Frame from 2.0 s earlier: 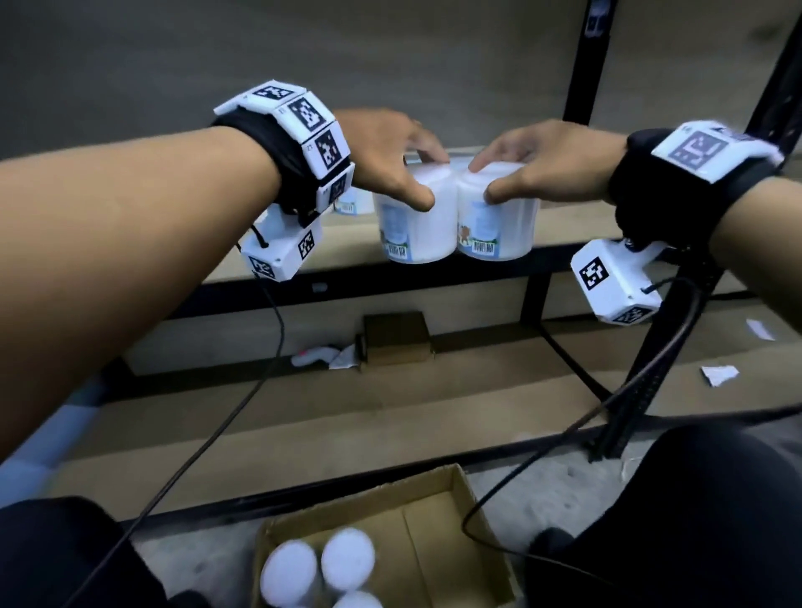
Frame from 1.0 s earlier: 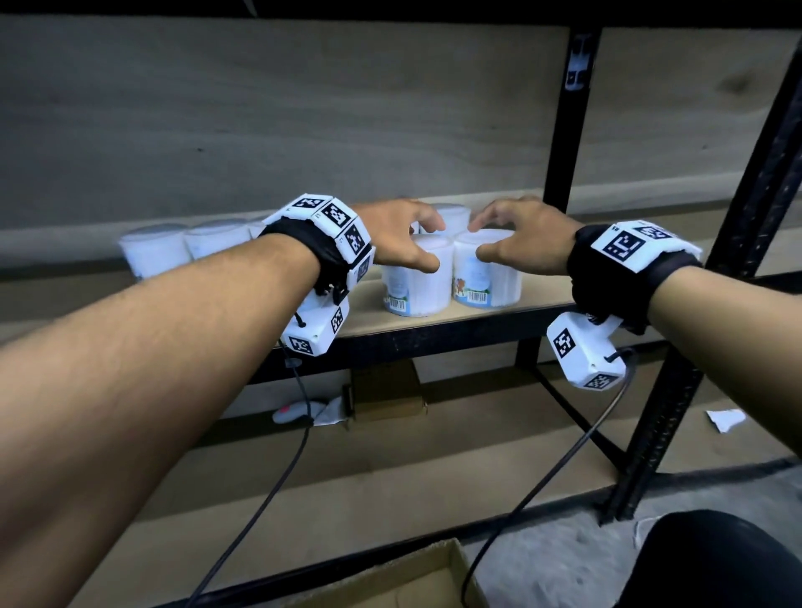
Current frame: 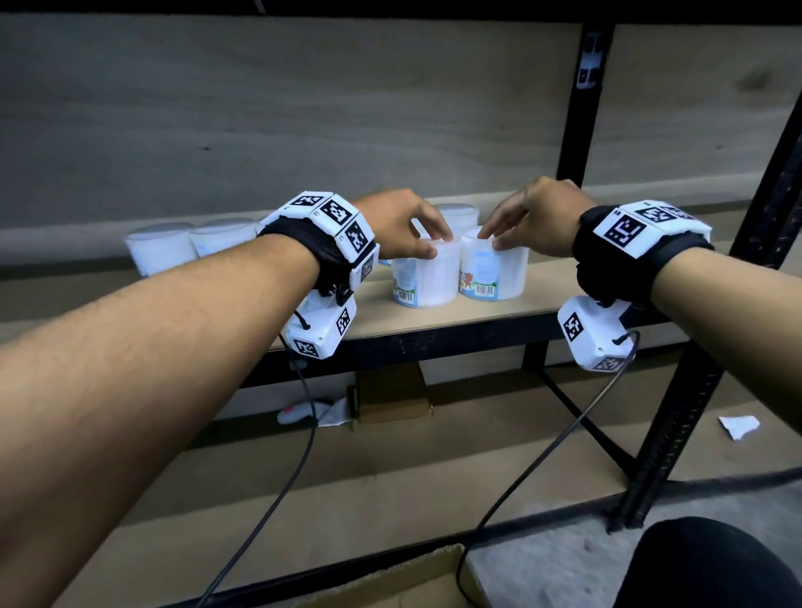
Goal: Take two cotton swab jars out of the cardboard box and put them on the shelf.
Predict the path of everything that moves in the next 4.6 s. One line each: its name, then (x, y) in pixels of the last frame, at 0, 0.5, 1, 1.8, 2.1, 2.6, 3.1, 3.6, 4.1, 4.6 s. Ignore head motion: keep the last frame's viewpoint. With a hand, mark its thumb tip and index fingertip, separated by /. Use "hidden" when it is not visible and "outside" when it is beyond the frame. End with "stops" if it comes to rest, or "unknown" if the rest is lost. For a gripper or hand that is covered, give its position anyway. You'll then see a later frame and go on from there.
white cotton swab jar: (426, 273) (422, 264) (420, 259) stops
white cotton swab jar: (493, 267) (483, 257) (476, 251) (478, 245) stops
left hand: (433, 252)/(450, 238) (426, 246)/(443, 231) (419, 242)/(436, 231) (418, 253)/(434, 229) (402, 309)/(408, 301) (329, 476)/(341, 464) (278, 605)/(288, 574) outside outside outside
right hand: (492, 244)/(484, 238) (484, 240)/(474, 230) (483, 234)/(471, 226) (491, 233)/(478, 215) (464, 285)/(461, 274) (395, 465)/(393, 465) (345, 589)/(345, 552) outside/(337, 593) outside outside

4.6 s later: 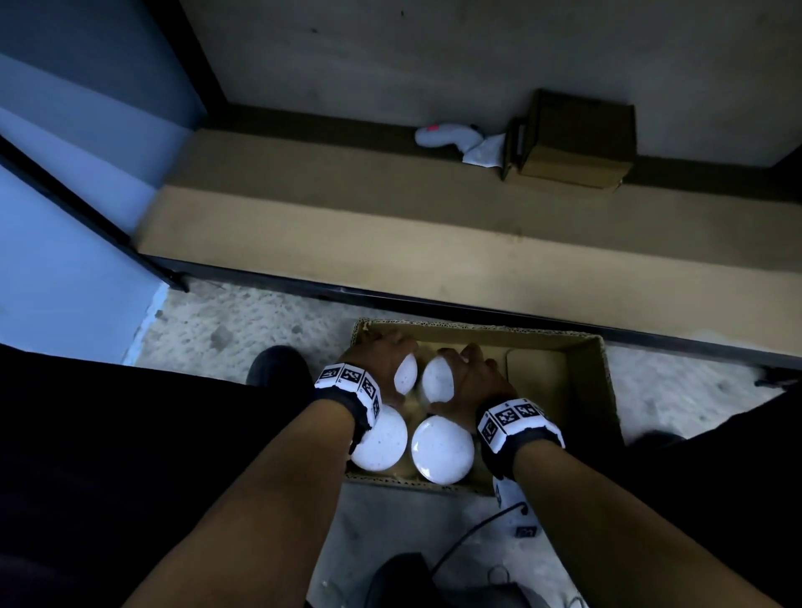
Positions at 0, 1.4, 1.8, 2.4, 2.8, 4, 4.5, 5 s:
white cotton swab jar: (403, 374) (547, 216) hidden hidden outside outside outside outside
white cotton swab jar: (439, 380) (769, 250) hidden hidden hidden hidden outside outside
left hand: (410, 399)/(418, 350) (566, 249)/(594, 124) unknown
right hand: (428, 407)/(441, 354) (685, 282)/(678, 91) unknown

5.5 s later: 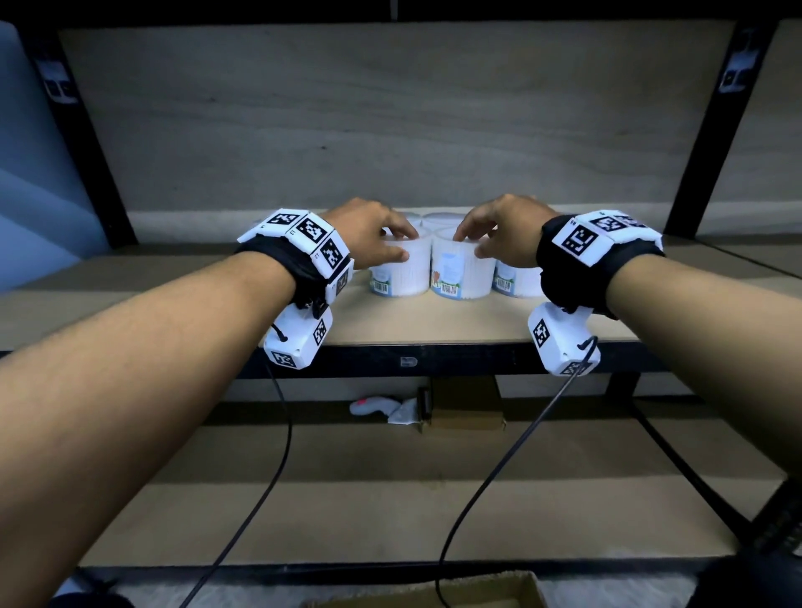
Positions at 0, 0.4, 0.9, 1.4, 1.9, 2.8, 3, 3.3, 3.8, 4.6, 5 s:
white cotton swab jar: (401, 266) (387, 277) stops
white cotton swab jar: hidden hidden outside outside outside outside outside outside outside outside (257, 565)
white cotton swab jar: hidden hidden outside outside outside outside outside outside outside outside (355, 545)
left hand: (404, 252)/(415, 233) (405, 275)/(419, 251) (406, 447)/(407, 447) outside outside outside outside outside outside outside/(352, 562) (277, 552)/(317, 445)
right hand: (480, 249)/(458, 236) (493, 274)/(478, 257) (469, 449)/(468, 454) outside outside outside outside outside outside outside/(375, 571) (362, 560)/(346, 461)

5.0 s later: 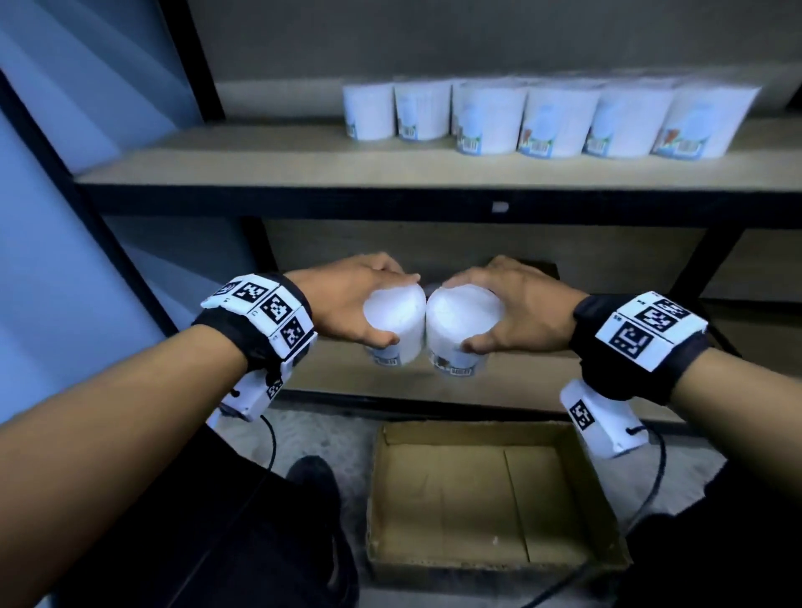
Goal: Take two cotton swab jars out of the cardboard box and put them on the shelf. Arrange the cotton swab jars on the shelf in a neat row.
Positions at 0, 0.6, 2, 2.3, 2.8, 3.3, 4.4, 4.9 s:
white cotton swab jar: (703, 122) (703, 122) (703, 122) (703, 122) (703, 122) (703, 122) (703, 122) (692, 133)
white cotton swab jar: (393, 323) (357, 158) (359, 121) (361, 119) (366, 113) (365, 107) (400, 69) (400, 69)
white cotton swab jar: (460, 328) (446, 158) (434, 127) (430, 121) (428, 116) (424, 111) hidden (446, 79)
left hand: (395, 335)/(416, 274) (358, 161)/(396, 122) (362, 128)/(383, 107) (364, 125)/(383, 105) (365, 119)/(384, 99) (363, 113)/(382, 94) (623, 71)/(625, 44) (659, 101)/(656, 86)
right hand: (461, 345)/(444, 283) (436, 150)/(440, 116) (455, 117)/(437, 108) (447, 109)/(431, 101) (443, 98)/(431, 97) (449, 96)/(432, 92) (692, 56)/(691, 37) (697, 85)/(691, 78)

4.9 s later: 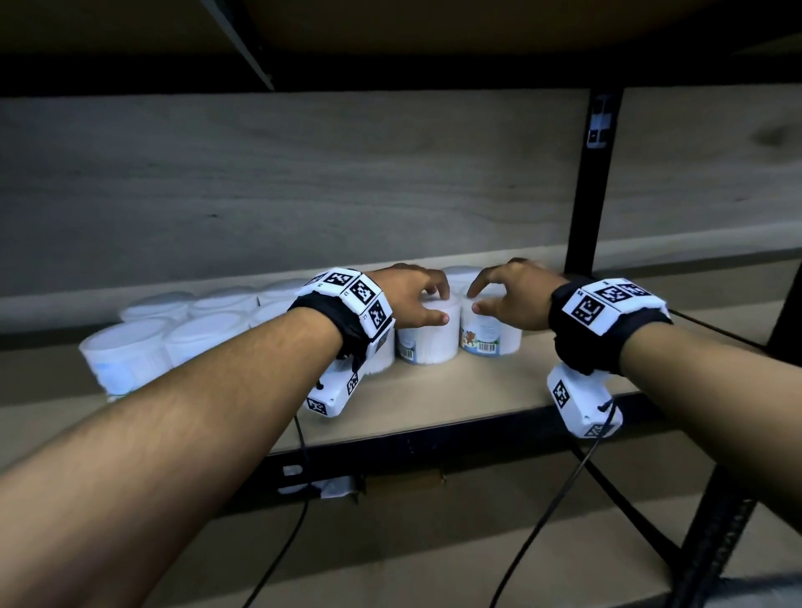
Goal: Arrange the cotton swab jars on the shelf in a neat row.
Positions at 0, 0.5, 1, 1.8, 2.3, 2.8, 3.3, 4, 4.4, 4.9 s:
white cotton swab jar: (429, 332) (435, 342) (449, 364) (456, 377) stops
white cotton swab jar: (491, 325) (499, 332) (523, 351) (536, 364) (535, 364) (538, 365) stops
left hand: (445, 317)/(443, 298) (453, 328)/(453, 308) (475, 346)/(470, 322) (474, 351)/(493, 314) (475, 348)/(496, 327) (503, 343)/(487, 328) (482, 350)/(482, 317) (505, 341)/(454, 321) (513, 341)/(447, 324) (504, 308)/(436, 305)
right hand: (472, 301)/(469, 290) (491, 314)/(485, 307) (518, 331)/(523, 321) (509, 336)/(520, 312) (508, 341)/(516, 322) (534, 346)/(519, 332) (508, 331)/(514, 319) (521, 339)/(520, 327) (528, 340)/(521, 328) (514, 327)/(515, 316)

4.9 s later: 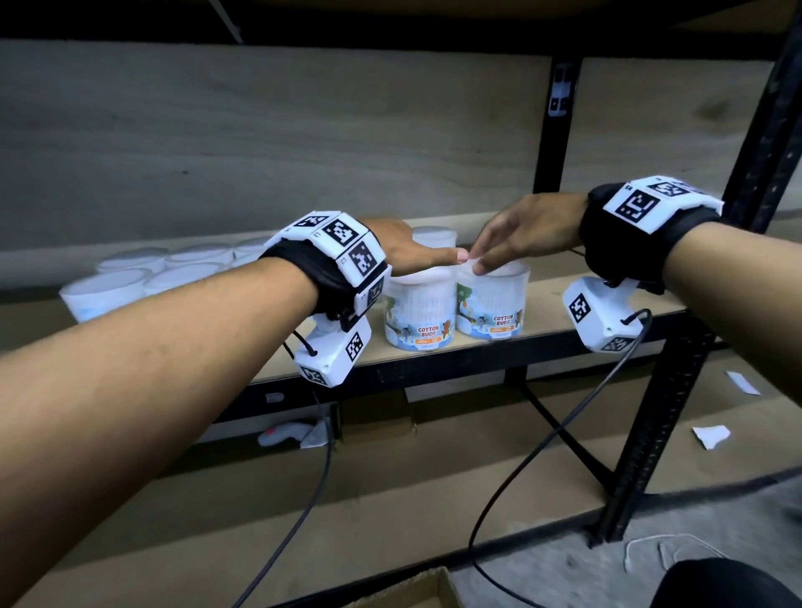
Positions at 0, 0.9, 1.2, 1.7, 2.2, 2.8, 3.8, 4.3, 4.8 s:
white cotton swab jar: (420, 311) (401, 316) stops
white cotton swab jar: (491, 302) (473, 313) stops
white cotton swab jar: hidden (270, 295) (271, 297) (272, 298) (269, 308) (260, 329) (257, 331) (257, 330) (250, 331)
white cotton swab jar: (354, 300) (354, 300) (344, 290) (346, 290) (350, 300) (354, 315) stops
left hand: (462, 253)/(404, 256) (293, 281)/(297, 248) (296, 282)/(298, 249) (289, 281)/(296, 248) (285, 285)/(299, 258) (273, 297)/(296, 269) (295, 295)/(261, 283) (272, 303)/(285, 273) (279, 303)/(277, 288)
right hand: (470, 269)/(472, 263) (307, 253)/(315, 232) (308, 268)/(304, 247) (312, 274)/(304, 253) (316, 282)/(306, 260) (318, 300)/(305, 277) (351, 300)/(311, 292) (307, 290)/(321, 276) (319, 301)/(316, 283)

